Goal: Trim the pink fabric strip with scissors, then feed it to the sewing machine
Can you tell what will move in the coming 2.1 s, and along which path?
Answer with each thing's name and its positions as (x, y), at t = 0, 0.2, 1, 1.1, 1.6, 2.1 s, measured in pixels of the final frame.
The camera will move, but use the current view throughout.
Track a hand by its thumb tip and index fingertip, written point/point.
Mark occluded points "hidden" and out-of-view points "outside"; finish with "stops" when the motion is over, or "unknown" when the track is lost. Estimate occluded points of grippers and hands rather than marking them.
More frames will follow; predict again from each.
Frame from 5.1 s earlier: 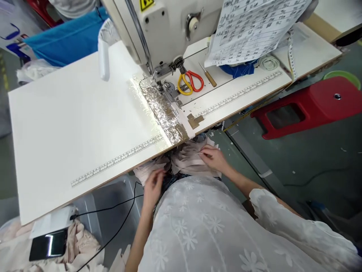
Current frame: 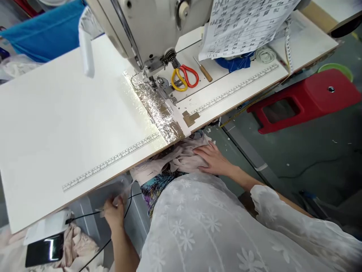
bunch of pale pink fabric strips: (187, 161) (187, 161) (194, 165) (197, 166) (180, 176) (141, 173)
left hand: (119, 195)/(115, 196) (139, 182)/(137, 176) (189, 175)/(189, 167) (191, 176)/(191, 166) (158, 185)/(156, 184) unknown
right hand: (196, 165)/(191, 152) (201, 166)/(198, 162) (207, 172)/(202, 168) (207, 173)/(202, 168) (203, 184)/(189, 170) (173, 158)/(165, 155)

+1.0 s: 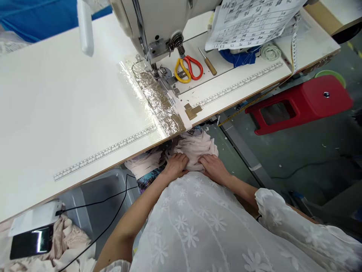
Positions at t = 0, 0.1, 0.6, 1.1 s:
bunch of pale pink fabric strips: (193, 160) (195, 162) (180, 169) (139, 165)
left hand: (187, 171)/(187, 162) (189, 171)/(190, 161) (157, 177)/(154, 177) unknown
right hand: (205, 168)/(200, 164) (206, 169)/(201, 164) (202, 177)/(188, 163) (173, 151)/(164, 148)

